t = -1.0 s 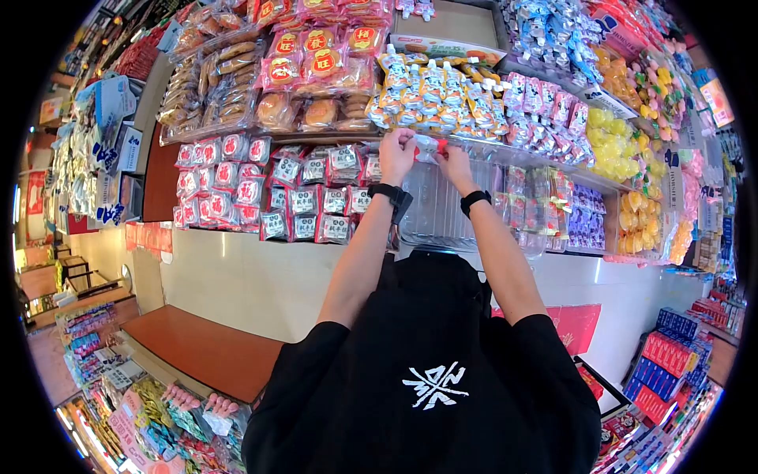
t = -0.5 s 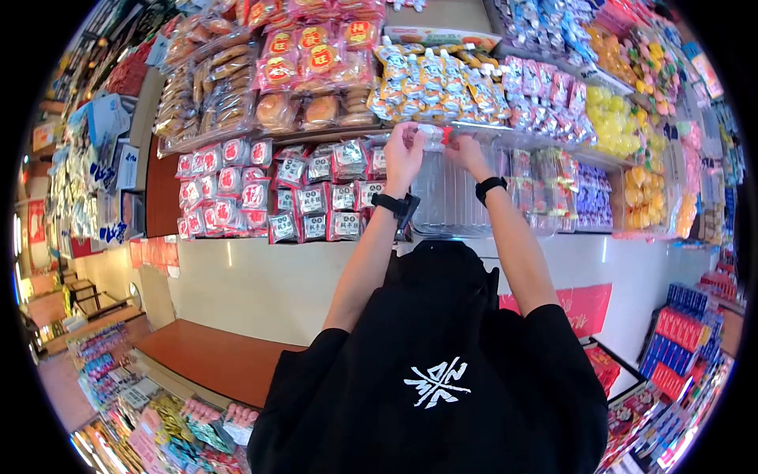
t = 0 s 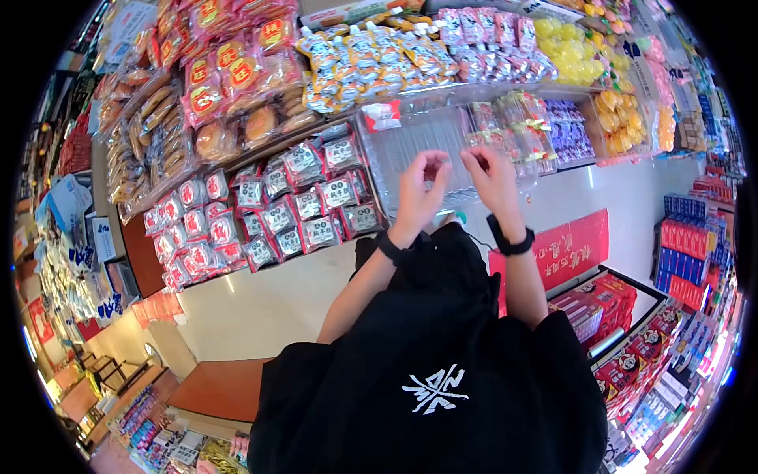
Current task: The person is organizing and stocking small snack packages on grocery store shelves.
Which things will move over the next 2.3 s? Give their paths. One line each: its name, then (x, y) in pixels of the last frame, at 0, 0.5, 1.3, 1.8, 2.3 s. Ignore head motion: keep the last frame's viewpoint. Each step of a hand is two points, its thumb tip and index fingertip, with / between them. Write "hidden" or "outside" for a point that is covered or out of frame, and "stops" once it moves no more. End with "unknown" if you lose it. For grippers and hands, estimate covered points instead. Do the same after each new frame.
left hand: (447, 163)/(444, 154) (537, 216)/(533, 207) (595, 260)/(592, 257) (630, 251)/(627, 251) (636, 256)/(632, 256)
right hand: (463, 154)/(465, 152) (528, 231)/(527, 226) (594, 268)/(592, 263) (625, 256)/(622, 253) (635, 257)/(632, 253)

